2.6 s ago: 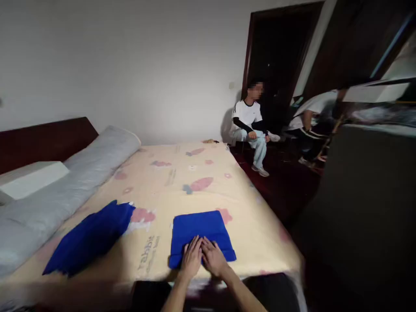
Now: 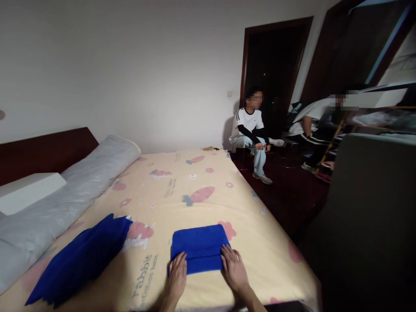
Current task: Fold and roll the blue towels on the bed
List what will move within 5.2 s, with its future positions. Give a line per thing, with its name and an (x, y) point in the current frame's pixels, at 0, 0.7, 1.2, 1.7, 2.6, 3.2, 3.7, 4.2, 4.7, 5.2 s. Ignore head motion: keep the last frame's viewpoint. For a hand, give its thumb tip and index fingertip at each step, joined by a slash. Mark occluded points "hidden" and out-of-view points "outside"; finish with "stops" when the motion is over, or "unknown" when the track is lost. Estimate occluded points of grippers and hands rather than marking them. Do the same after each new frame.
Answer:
blue towel: (200, 248) (200, 248) (200, 248) (200, 250) (200, 248) (199, 261) (199, 262) (199, 260) stops
left hand: (183, 263)/(186, 254) (178, 255)/(180, 247) (186, 251)/(188, 240) (189, 254)/(190, 245) (176, 273)/(185, 262) (190, 276)/(195, 262) (177, 273)/(176, 261) (190, 263)/(189, 252) (190, 287)/(193, 267) (180, 280)/(188, 263)
right hand: (222, 258)/(218, 249) (222, 247)/(221, 239) (214, 246)/(213, 237) (215, 248)/(212, 239) (227, 264)/(221, 260) (215, 268)/(208, 260) (225, 263)/(224, 252) (208, 259)/(206, 249) (222, 282)/(215, 266) (224, 271)/(215, 264)

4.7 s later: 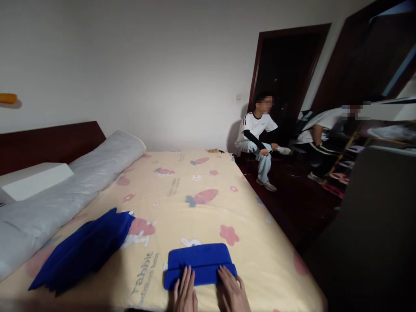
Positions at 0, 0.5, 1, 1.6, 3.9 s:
blue towel: (200, 264) (200, 263) (200, 270) (199, 267) (205, 301)
left hand: (189, 291)/(193, 270) (179, 281)/(188, 265) (177, 270)/(180, 257) (182, 270)/(183, 254) unknown
right hand: (222, 289)/(215, 271) (225, 277)/(216, 269) (223, 266)/(216, 252) (215, 274)/(212, 253) (202, 275)/(204, 263)

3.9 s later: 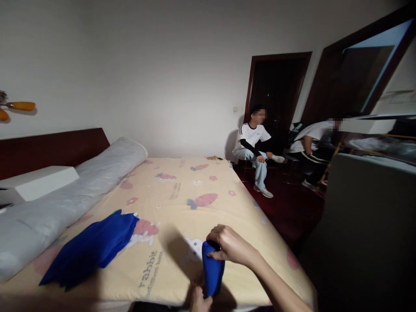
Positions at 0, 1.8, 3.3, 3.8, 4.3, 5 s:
blue towel: (213, 269) (272, 240) (274, 245) stops
blue towel: hidden hidden (95, 236) (166, 230) (211, 270) (212, 255)
right hand: (207, 257)/(209, 248) (293, 272)/(281, 260) unknown

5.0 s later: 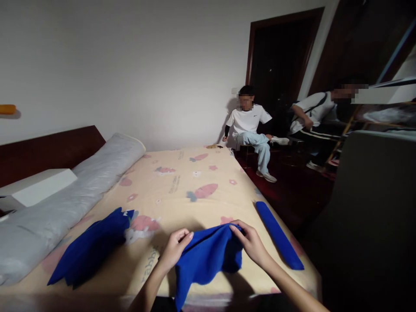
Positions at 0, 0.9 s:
blue towel: (207, 256) (212, 274)
left hand: (194, 233)/(187, 244) (211, 246)/(204, 259)
right hand: (230, 225)/(228, 231) (217, 247)/(215, 248)

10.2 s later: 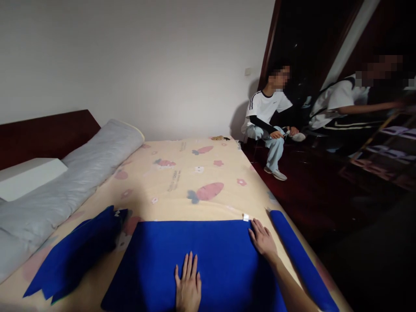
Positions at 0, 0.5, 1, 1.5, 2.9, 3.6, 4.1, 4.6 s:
blue towel: (196, 264) (198, 263) (199, 263) (199, 264) (199, 257) stops
left hand: (196, 273)/(197, 255) (196, 274)/(197, 256) (191, 274)/(195, 256) (129, 275)/(132, 258) (162, 233)/(162, 220) (149, 232)/(146, 223) (162, 233)/(159, 222) (195, 254)/(196, 239)
right hand: (250, 230)/(250, 221) (203, 256)/(201, 240) (191, 274)/(189, 257) (192, 275)/(189, 257) (233, 236)/(234, 225) (243, 238)/(246, 225) (238, 237)/(242, 225) (208, 257)/(207, 241)

